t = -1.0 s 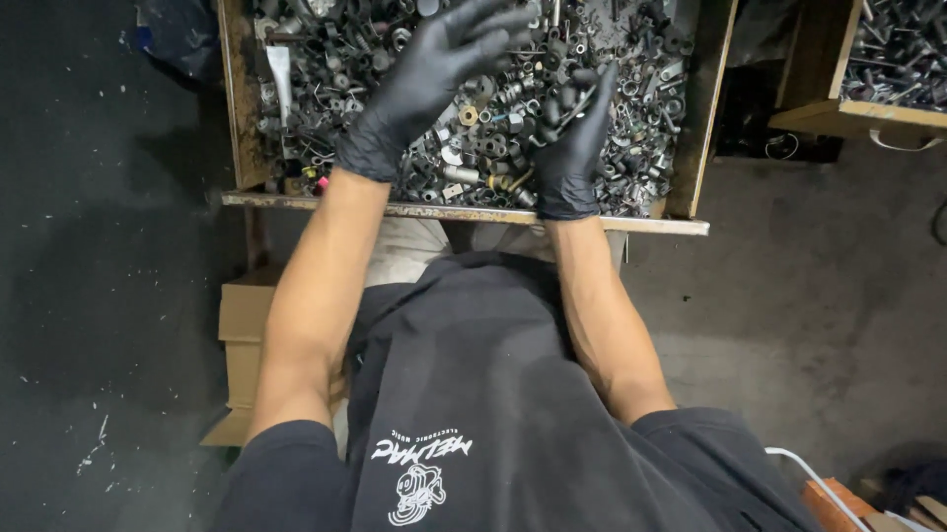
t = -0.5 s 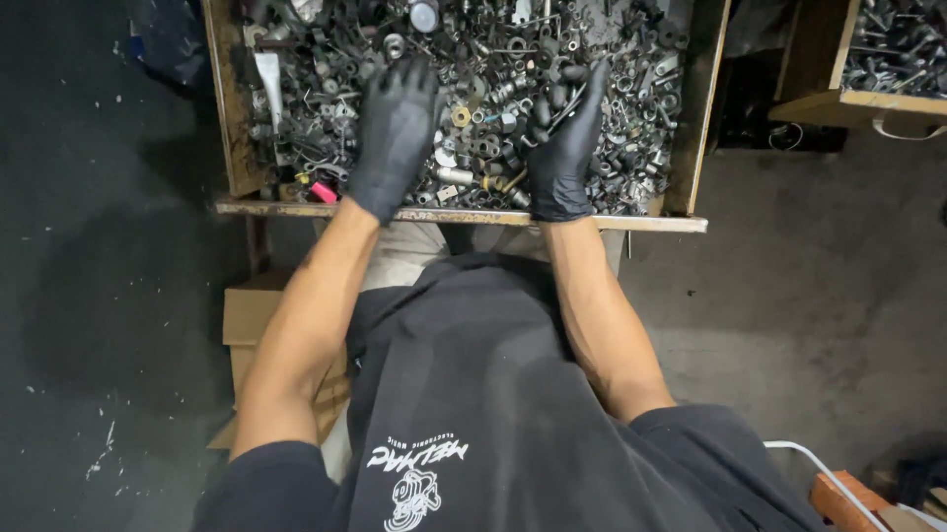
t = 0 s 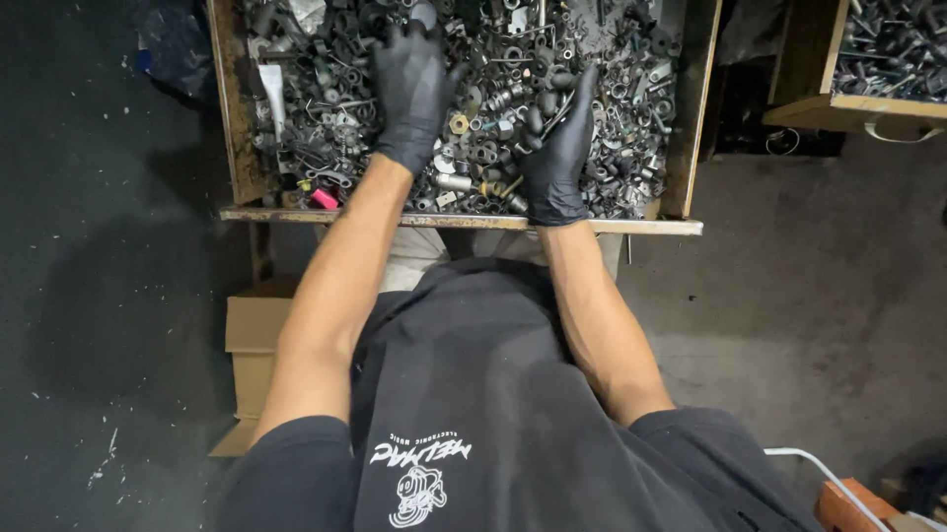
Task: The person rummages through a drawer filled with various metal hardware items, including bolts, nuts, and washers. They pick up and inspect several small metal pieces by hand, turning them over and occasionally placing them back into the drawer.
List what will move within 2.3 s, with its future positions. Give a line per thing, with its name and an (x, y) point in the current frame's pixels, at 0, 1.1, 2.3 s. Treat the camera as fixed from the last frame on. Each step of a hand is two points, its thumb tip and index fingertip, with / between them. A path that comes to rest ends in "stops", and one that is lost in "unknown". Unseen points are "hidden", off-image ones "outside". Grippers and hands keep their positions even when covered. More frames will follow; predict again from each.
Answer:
long thin metal bolt: (559, 114) (538, 78) (564, 82)
left hand: (446, 48)/(435, 45) (454, 102)/(470, 75) (397, 53)/(425, 29)
right hand: (594, 74)/(556, 85) (517, 75)/(488, 76) (552, 70)/(516, 76)

